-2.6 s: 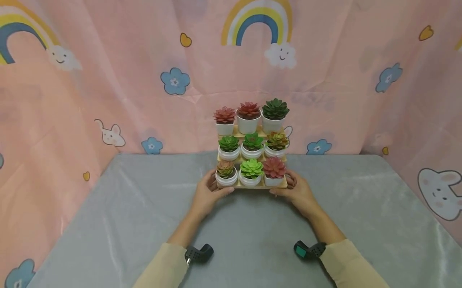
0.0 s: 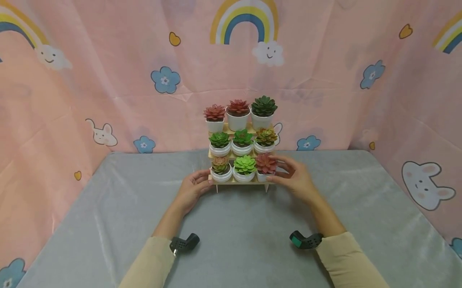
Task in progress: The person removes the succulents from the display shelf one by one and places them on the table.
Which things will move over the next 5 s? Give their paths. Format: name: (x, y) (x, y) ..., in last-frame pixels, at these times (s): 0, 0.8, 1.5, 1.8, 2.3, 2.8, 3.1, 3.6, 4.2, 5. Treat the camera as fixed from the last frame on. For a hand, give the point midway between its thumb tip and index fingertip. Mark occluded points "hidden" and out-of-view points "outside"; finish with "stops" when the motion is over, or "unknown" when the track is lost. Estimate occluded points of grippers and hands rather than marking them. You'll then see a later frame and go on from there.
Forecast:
pink succulent in angular white pot: (266, 167) (271, 166) (294, 144) (293, 147) (291, 152) stops
right hand: (274, 167) (279, 165) (299, 145) (299, 146) (297, 152) (300, 141) (292, 138) (271, 152) (258, 163) (248, 170)

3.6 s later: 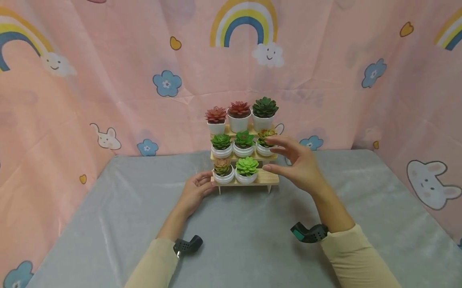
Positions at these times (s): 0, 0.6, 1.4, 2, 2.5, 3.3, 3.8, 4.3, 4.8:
lime green succulent in round white pot: (247, 170) (247, 170) (246, 170) (246, 171) (253, 160) (301, 139) (320, 146) (315, 162) (317, 164)
right hand: (272, 153) (260, 164) (250, 171) (250, 172) (259, 163) (308, 140) (325, 146) (320, 160) (319, 161)

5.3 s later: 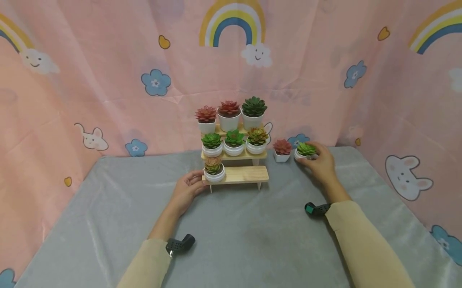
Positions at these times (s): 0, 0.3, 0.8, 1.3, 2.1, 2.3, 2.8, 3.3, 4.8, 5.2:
brown-green succulent in round white pot: (214, 170) (214, 170) (214, 170) (214, 170) (214, 170) (214, 171) (214, 172) (215, 170) (315, 130) (329, 138)
right hand: (307, 151) (304, 150) (299, 144) (260, 139) (218, 170) (215, 174) (215, 174) (219, 171) (319, 131) (332, 137)

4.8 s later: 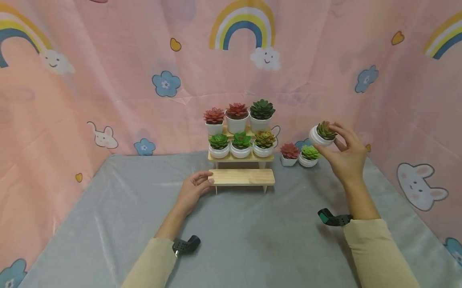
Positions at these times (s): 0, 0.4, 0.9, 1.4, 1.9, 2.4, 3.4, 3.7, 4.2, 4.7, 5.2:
brown-green succulent in round white pot: (323, 134) (338, 142) (335, 154) (329, 158) (328, 158) stops
right hand: (327, 136) (341, 142) (338, 152) (334, 155) (333, 156) (332, 155) (306, 130) (287, 128) (268, 140) (266, 143) (266, 144)

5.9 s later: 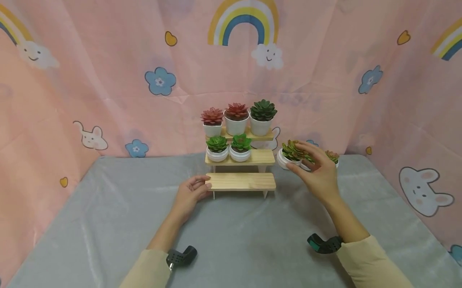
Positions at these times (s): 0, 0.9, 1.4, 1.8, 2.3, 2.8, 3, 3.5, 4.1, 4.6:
yellow-green succulent in round white pot: (290, 155) (293, 172) (293, 174) (292, 175) (293, 175) (293, 175) (293, 174) (294, 174) stops
right hand: (297, 154) (300, 170) (300, 173) (300, 173) (300, 173) (299, 172) (299, 172) (300, 170) (279, 155) (253, 148)

